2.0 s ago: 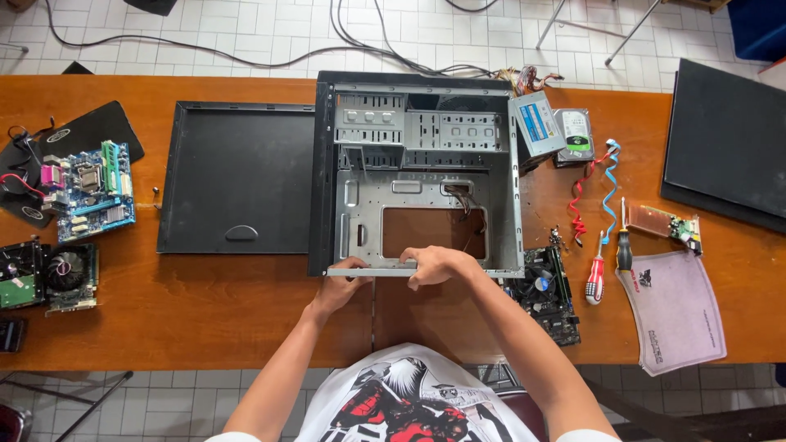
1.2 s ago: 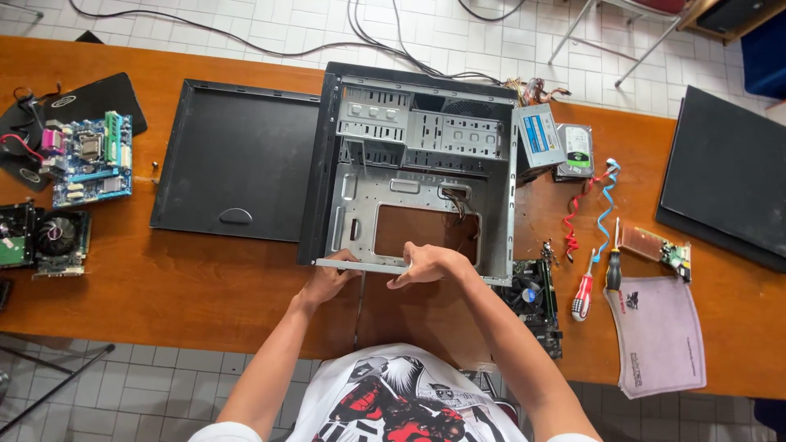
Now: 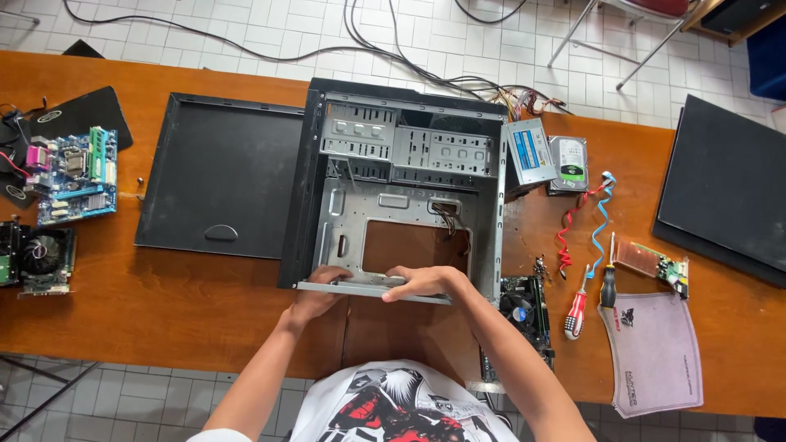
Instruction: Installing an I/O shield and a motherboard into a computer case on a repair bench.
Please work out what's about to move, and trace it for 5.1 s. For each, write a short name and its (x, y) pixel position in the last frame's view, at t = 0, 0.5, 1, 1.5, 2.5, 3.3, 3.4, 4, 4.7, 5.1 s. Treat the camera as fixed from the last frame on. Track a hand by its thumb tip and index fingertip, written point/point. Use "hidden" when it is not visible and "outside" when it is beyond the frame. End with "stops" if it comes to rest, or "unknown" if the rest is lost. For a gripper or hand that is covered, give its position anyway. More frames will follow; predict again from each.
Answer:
left hand: (351, 293)/(350, 277) (360, 300)/(361, 278) (366, 297)/(364, 282) (366, 299)/(364, 282) (364, 302)/(367, 284) (365, 300)/(369, 283) (365, 300)/(370, 284) (363, 298)/(359, 278) (359, 294)/(351, 281) (356, 293)/(349, 281)
right hand: (383, 298)/(390, 276) (382, 302)/(391, 278) (383, 299)/(389, 284) (383, 302)/(382, 284) (384, 303)/(381, 283) (384, 302)/(376, 282) (383, 301)/(375, 282) (369, 277)/(382, 286) (390, 309)/(395, 287) (393, 310)/(397, 287)

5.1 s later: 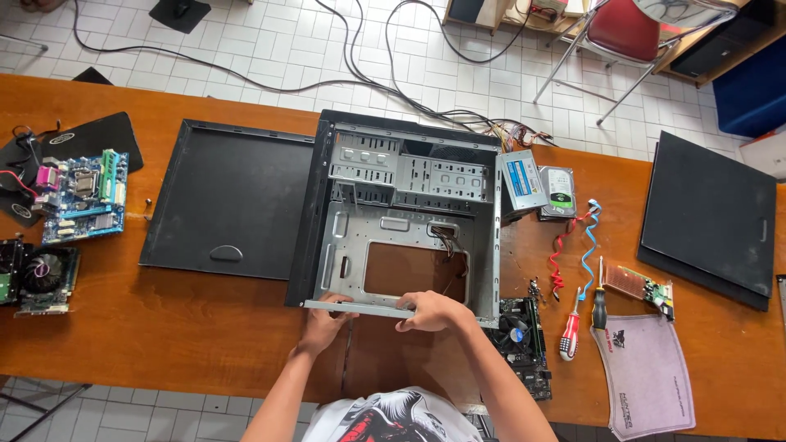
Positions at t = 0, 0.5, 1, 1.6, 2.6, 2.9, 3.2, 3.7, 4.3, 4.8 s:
left hand: (359, 313)/(352, 301) (359, 314)/(352, 302) (359, 313)/(354, 303) (360, 313)/(356, 302) (362, 314)/(366, 301) (359, 314)/(366, 299) (357, 314)/(365, 297) (354, 322)/(359, 283) (355, 320)/(358, 292) (354, 321)/(360, 295)
right hand: (397, 329)/(399, 307) (399, 330)/(400, 309) (395, 331)/(401, 309) (398, 332)/(399, 309) (403, 334)/(403, 311) (396, 334)/(401, 309) (392, 310)/(401, 301) (388, 278)/(397, 293) (371, 274)/(382, 288) (374, 283)/(376, 285)

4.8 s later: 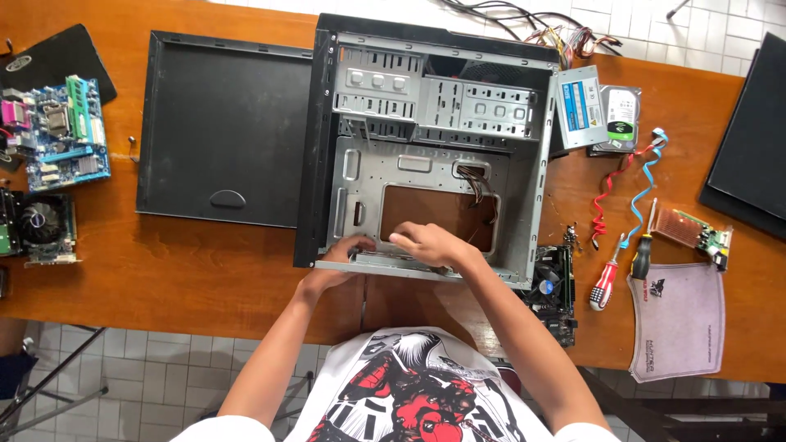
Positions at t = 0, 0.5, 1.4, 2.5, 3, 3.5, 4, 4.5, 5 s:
black motherboard with CPU fan: (544, 295) (544, 295) (544, 295) (535, 298) (535, 300) (530, 303) (533, 315) (609, 319) (508, 291)
left hand: (371, 271)/(376, 243) (381, 268)/(376, 250) (383, 263)/(371, 251) (382, 266)/(371, 255) (384, 266)/(372, 254) (383, 267)/(370, 255) (382, 267)/(367, 251) (397, 304)/(389, 301) (493, 321)/(482, 253)
right hand: (392, 237)/(394, 236) (415, 278)/(426, 260) (413, 277)/(424, 258) (545, 283)/(576, 275) (542, 286)/(563, 285) (543, 285)/(557, 291) (552, 293)/(561, 298) (662, 331)/(633, 301) (545, 274)/(542, 243)

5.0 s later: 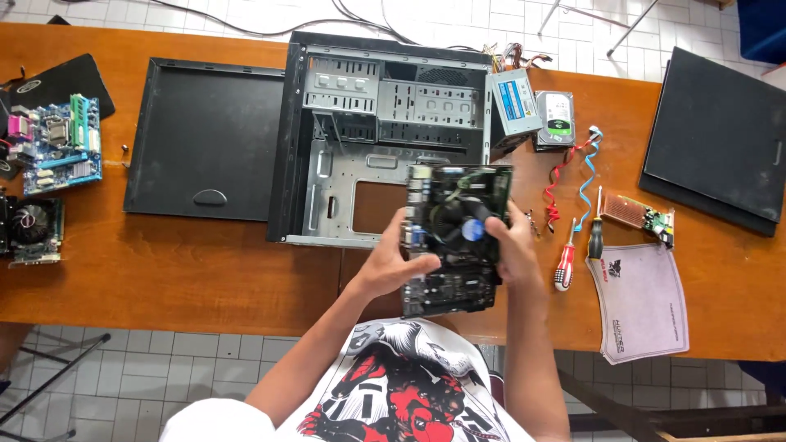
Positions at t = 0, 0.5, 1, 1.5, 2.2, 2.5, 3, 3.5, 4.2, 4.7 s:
black motherboard with CPU fan: (454, 239) (416, 241) (407, 248) (404, 248) (405, 255) (400, 255) (396, 254) (407, 248) (409, 243) (403, 247)
left hand: (438, 258)/(429, 207) (393, 243)/(378, 218) (379, 243)/(369, 223) (378, 249)/(362, 223) (383, 263)/(367, 232) (392, 260)/(377, 233) (392, 264)/(378, 237) (385, 240)/(376, 221) (386, 248)/(378, 214) (377, 252)/(369, 217)
right hand: (481, 216)/(482, 200) (438, 230)/(458, 212) (421, 247)/(433, 211) (428, 263)/(443, 213) (432, 226)/(447, 207) (434, 219)/(461, 173) (386, 230)/(396, 205) (443, 172)/(455, 148) (429, 244)/(447, 197) (423, 246)/(443, 199)

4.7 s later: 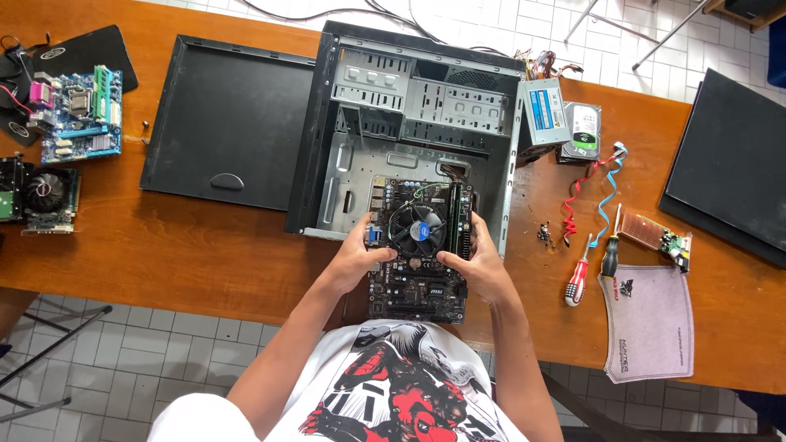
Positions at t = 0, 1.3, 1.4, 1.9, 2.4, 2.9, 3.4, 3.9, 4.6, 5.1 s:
left hand: (395, 254)/(388, 217) (404, 215)/(402, 212) (404, 213)/(400, 214) (403, 208)/(393, 212) (401, 201)/(400, 203) (399, 198)/(398, 199) (401, 198)/(399, 198) (401, 198)/(400, 199) (412, 212)/(385, 192) (407, 207)/(394, 191)
right hand: (442, 252)/(465, 206) (446, 218)/(457, 202) (448, 217)/(458, 204) (444, 211)/(454, 200) (444, 208)/(453, 199) (449, 204)/(459, 197) (468, 208)/(479, 187) (456, 212)/(447, 204) (451, 212)/(480, 185) (447, 208)/(468, 187)

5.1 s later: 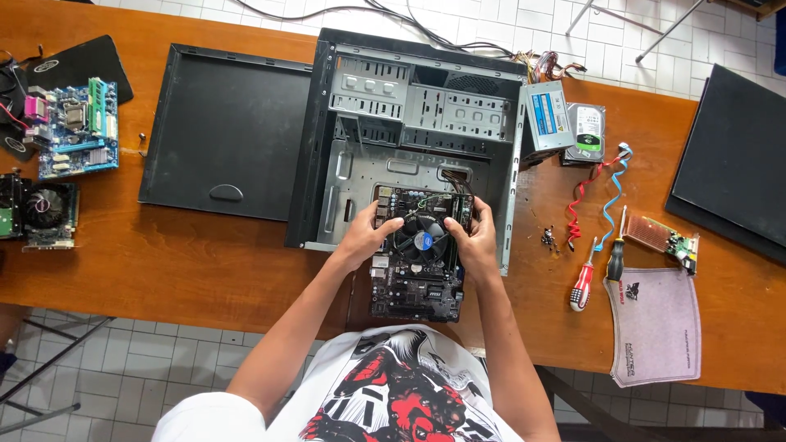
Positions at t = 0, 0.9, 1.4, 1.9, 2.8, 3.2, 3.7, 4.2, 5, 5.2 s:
black motherboard with CPU fan: (421, 254) (418, 254) (420, 255) (419, 257) (418, 198) (417, 178) (421, 200) stops
left hand: (408, 220)/(394, 201) (406, 225)/(374, 200) (406, 263)/(378, 173) (407, 257)/(377, 170) (389, 202)/(317, 155) (384, 210)/(299, 170) (368, 184)/(368, 171) (376, 187)/(372, 180) (382, 191)/(375, 188) (382, 190)/(375, 187)
right hand: (448, 218)/(469, 196) (438, 259)/(457, 201) (444, 258)/(466, 203) (440, 257)/(467, 202) (530, 215)/(469, 186) (486, 200)/(458, 195) (494, 196)/(482, 199) (438, 194)/(487, 169) (421, 205)/(484, 167) (421, 204)/(484, 167)

